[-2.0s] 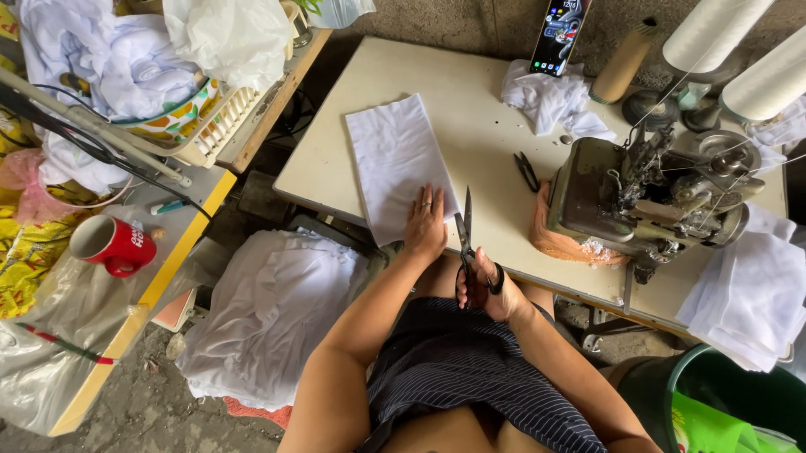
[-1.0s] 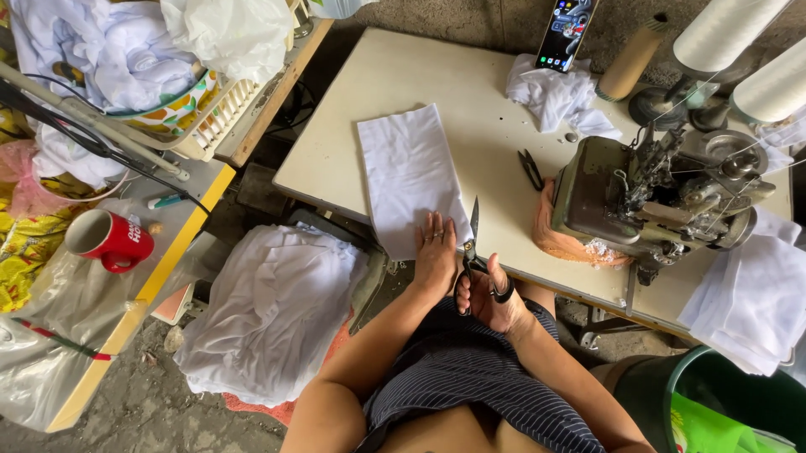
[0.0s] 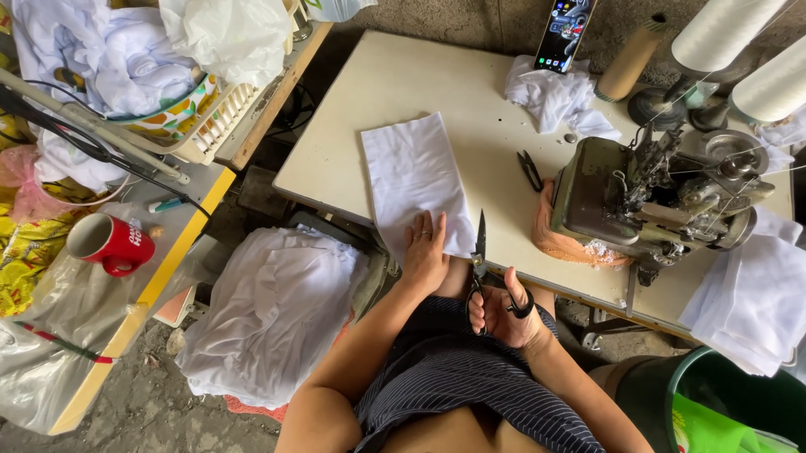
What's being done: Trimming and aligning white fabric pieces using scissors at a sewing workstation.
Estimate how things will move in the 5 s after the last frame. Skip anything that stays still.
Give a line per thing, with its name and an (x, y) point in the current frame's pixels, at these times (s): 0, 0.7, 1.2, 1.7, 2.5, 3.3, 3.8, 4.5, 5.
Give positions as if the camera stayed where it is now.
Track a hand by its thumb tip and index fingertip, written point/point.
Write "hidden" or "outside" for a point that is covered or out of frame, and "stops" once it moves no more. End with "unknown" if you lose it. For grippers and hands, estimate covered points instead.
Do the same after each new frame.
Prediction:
large black tailor scissors: (480, 269) (487, 275) (482, 272) (499, 280) (469, 254) (475, 251) (476, 254) (478, 256) (481, 265)
left hand: (445, 255)/(443, 214) (457, 238)/(457, 229) (459, 237)/(459, 232) (458, 238)/(455, 237) (457, 232)/(453, 232) (456, 248)/(451, 236) (448, 260)/(452, 219) (444, 256)/(451, 230) (460, 262)/(457, 229)
right hand: (515, 265)/(478, 300) (512, 270)/(483, 307) (503, 269)/(478, 305) (516, 281)/(490, 315) (483, 250)/(461, 286) (495, 244)/(468, 281) (497, 244)/(470, 282) (495, 249)/(476, 279) (509, 262)/(477, 298)

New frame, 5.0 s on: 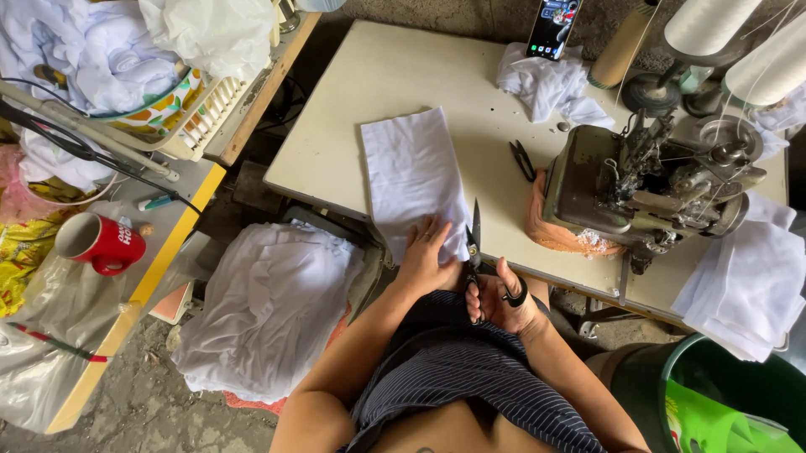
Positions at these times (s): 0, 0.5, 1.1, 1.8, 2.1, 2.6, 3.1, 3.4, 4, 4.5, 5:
large black tailor scissors: (476, 259) (483, 266) (484, 272) (492, 284) (495, 289) (506, 295) (500, 293) (480, 277) (471, 246) (474, 246) (476, 262)
left hand: (455, 256)/(451, 223) (418, 207)/(421, 210) (450, 222)/(447, 223) (450, 225)/(445, 227) (443, 233)/(450, 234) (461, 248)/(459, 245) (444, 228)/(442, 223) (451, 230)/(450, 225) (459, 251)/(455, 227) (453, 255)/(454, 247) (452, 261)/(453, 258)
right hand: (504, 255)/(473, 292) (500, 263)/(474, 297) (507, 269)/(477, 305) (516, 282)/(489, 321) (521, 285)/(493, 325) (536, 293)/(509, 333) (526, 292)/(504, 332) (503, 277)/(479, 316) (480, 236)/(461, 271) (494, 240)/(467, 273) (503, 253)/(473, 289)

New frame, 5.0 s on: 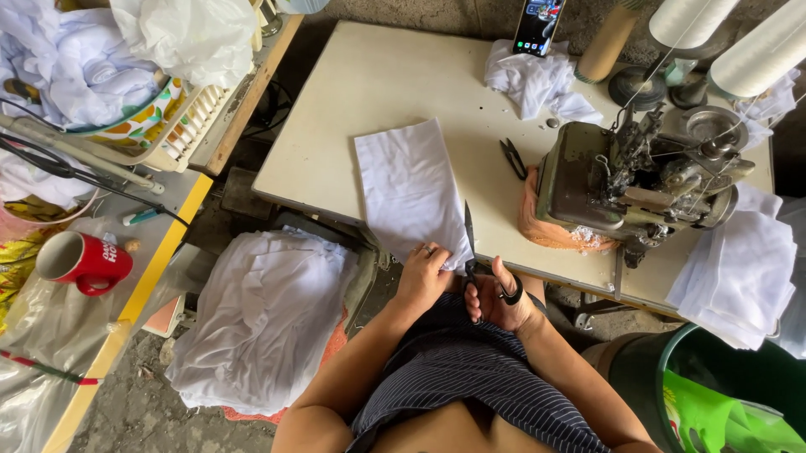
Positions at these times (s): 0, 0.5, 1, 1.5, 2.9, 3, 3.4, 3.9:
folded white fabric piece: (411, 191) (415, 198) (420, 202) (423, 213) (427, 215) (427, 210) (429, 215) (427, 226)
large black tailor scissors: (472, 263) (476, 252) (481, 269) (481, 273) (479, 259) (478, 266) (478, 244) (477, 241)
left hand: (448, 263)/(449, 260) (452, 270)/(452, 266) (452, 275)/(453, 269) (452, 287)/(453, 280) (450, 235)/(436, 203) (452, 241)/(439, 207) (460, 209)/(456, 182) (458, 230)/(456, 199)
right hand: (499, 254)/(470, 290) (496, 247)/(470, 278) (514, 261)/(479, 296) (507, 266)/(474, 302) (488, 264)/(480, 293) (492, 273)/(477, 301) (482, 249)/(472, 275) (494, 247)/(467, 276)

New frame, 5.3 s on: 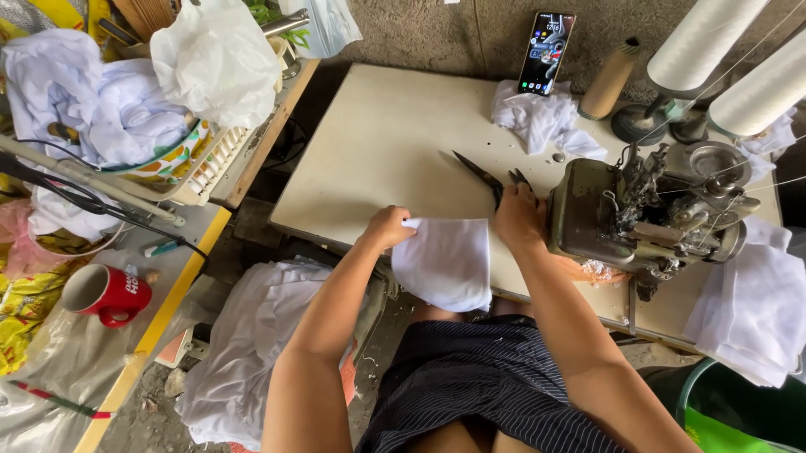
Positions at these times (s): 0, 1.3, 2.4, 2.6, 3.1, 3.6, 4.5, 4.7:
folded white fabric piece: (445, 260) (403, 148) (419, 223) (419, 222) (417, 230) (408, 235) (414, 228) (413, 224)
left hand: (416, 233)/(409, 219) (366, 204)/(362, 197) (377, 200)/(371, 203) (376, 197)/(366, 195) (433, 204)/(430, 190) (387, 226)/(376, 211) (379, 252)/(386, 240) (417, 202)/(418, 191)
right hand: (502, 207)/(505, 198) (483, 166)/(468, 164) (447, 189)/(457, 189) (444, 188)/(456, 185) (442, 223)/(460, 210) (458, 256)/(463, 241) (452, 257)/(450, 245) (425, 238)/(432, 208)

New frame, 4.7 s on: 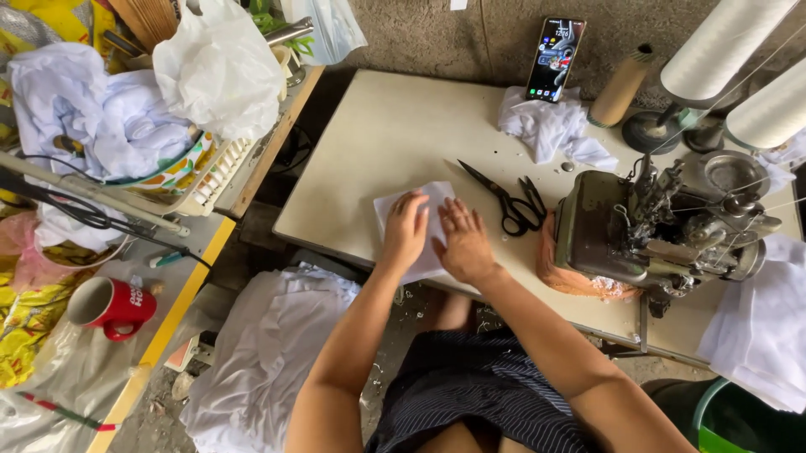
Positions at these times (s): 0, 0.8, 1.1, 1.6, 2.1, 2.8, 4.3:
folded white fabric piece: (419, 229) (428, 234) (427, 232) (423, 230) (425, 219) (420, 209) (422, 223)
large black tailor scissors: (502, 196) (502, 196) (502, 196) (502, 196) (497, 193) (502, 308) (487, 277)
left hand: (423, 208)/(423, 196) (448, 189)/(439, 186) (452, 190)/(447, 175) (449, 201)/(445, 185) (443, 231)/(420, 206) (449, 239)/(452, 230) (456, 249)/(454, 211)
right hand: (431, 244)/(438, 213) (415, 271)/(432, 230) (416, 273)/(432, 230) (452, 259)/(454, 243) (498, 219)/(513, 197) (511, 317)/(502, 336) (525, 269)/(480, 302)

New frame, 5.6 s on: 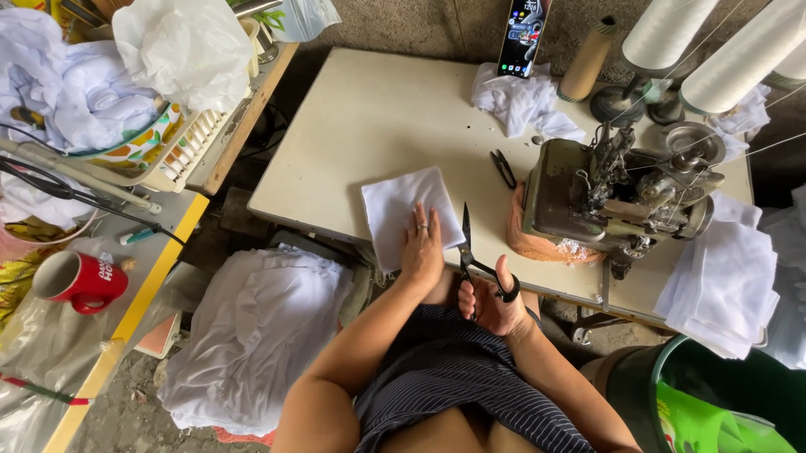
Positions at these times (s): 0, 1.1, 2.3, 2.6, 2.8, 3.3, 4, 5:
folded white fabric piece: (411, 216) (411, 234) (416, 243) (418, 248) (419, 251) (421, 255) (420, 253) (409, 201)
large black tailor scissors: (467, 258) (469, 280) (471, 278) (472, 277) (472, 269) (470, 265) (464, 250) (467, 190)
left hand: (429, 248)/(434, 208) (418, 263)/(422, 232) (425, 276)/(425, 244) (430, 282)/(428, 249) (433, 286)/(430, 254) (429, 291)/(430, 260) (423, 291)/(432, 263) (392, 209)/(390, 189)
right hand: (509, 255)/(467, 290) (485, 279)/(474, 305) (488, 279)/(474, 305) (511, 273)/(464, 305) (506, 268)/(459, 296) (495, 266)/(461, 293) (471, 248)/(457, 273) (450, 208)/(465, 225)

